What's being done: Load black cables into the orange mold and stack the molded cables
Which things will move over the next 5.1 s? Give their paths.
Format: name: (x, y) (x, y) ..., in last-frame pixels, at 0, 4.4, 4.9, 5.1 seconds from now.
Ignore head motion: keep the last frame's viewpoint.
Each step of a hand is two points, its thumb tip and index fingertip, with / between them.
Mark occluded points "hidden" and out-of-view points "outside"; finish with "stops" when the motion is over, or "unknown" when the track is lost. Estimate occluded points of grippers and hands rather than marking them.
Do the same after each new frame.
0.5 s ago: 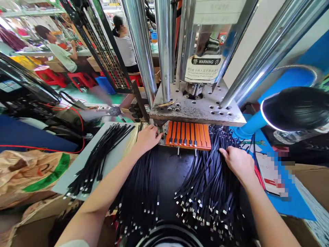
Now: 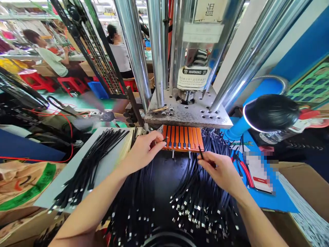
flat black cable: (153, 154) (195, 143) stops
flat black cable: (202, 168) (199, 143) stops
right hand: (200, 160)/(202, 165) (323, 225)/(275, 200) unknown

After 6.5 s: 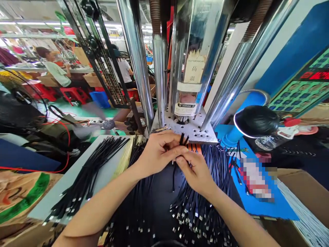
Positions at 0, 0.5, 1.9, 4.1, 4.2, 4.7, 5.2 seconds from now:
bunch of molded black cables: (193, 148) (193, 148) (193, 148) (193, 148) (193, 148) (186, 141) (179, 142)
flat black cable: (174, 168) (148, 171) hidden (148, 173) stops
flat black cable: (182, 161) (150, 169) hidden (155, 170) stops
left hand: (188, 149)/(178, 156) (133, 148)/(127, 153) unknown
right hand: (176, 157)/(177, 168) (172, 188)/(173, 185) (262, 225)/(259, 225) (200, 147)/(199, 144) (196, 144)/(195, 140) (185, 122)/(186, 120) (208, 141)/(207, 139)

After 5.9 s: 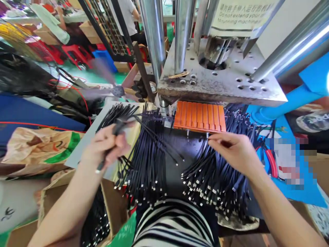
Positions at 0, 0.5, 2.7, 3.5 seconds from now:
bunch of molded black cables: (112, 142) (105, 135) hidden hidden
flat black cable: (156, 140) (156, 142) hidden (179, 115)
flat black cable: (162, 140) (159, 140) hidden (185, 110)
left hand: (117, 141)/(131, 127) (114, 128)/(101, 127) unknown
right hand: (209, 139)/(207, 141) (166, 147)/(166, 146) (208, 113)/(209, 116) (204, 138)/(203, 141)

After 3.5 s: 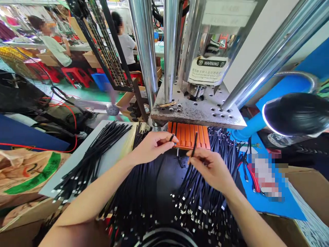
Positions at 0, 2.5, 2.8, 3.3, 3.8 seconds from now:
flat black cable: (164, 154) (179, 137) (182, 131) stops
flat black cable: (191, 161) (185, 136) (186, 132) stops
flat black cable: hidden hidden (146, 159) (147, 155) (193, 159)
flat black cable: hidden hidden (216, 166) (228, 162) (205, 162)
left hand: (175, 145)/(175, 146) (177, 124)/(175, 120) (150, 140)/(146, 141) (149, 131)/(147, 132) (213, 132)/(212, 132)
right hand: (191, 157)/(191, 160) (203, 137)/(206, 138) (215, 152)/(218, 156) (222, 145)/(223, 145) (207, 134)/(203, 143)

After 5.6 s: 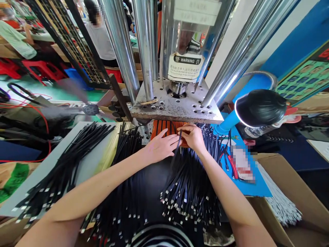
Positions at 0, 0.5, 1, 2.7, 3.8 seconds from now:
flat black cable: (178, 145) (176, 129) (175, 138) (176, 135) hidden
flat black cable: (180, 145) (180, 130) (180, 137) (180, 135) hidden
left hand: (173, 154)/(183, 142) (184, 146)/(183, 132) (181, 124)/(179, 122) (167, 122)/(168, 121) (180, 138)/(173, 146)
right hand: (180, 131)/(176, 130) (177, 116)/(179, 115) (179, 130)/(177, 129) (185, 142)/(184, 135) (181, 153)/(176, 157)

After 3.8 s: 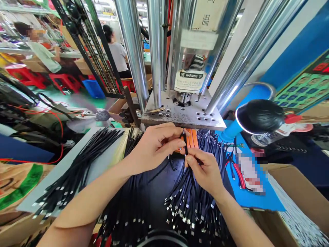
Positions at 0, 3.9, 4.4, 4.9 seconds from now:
flat black cable: (166, 165) hidden hidden (191, 145)
flat black cable: (186, 158) hidden hidden (195, 145)

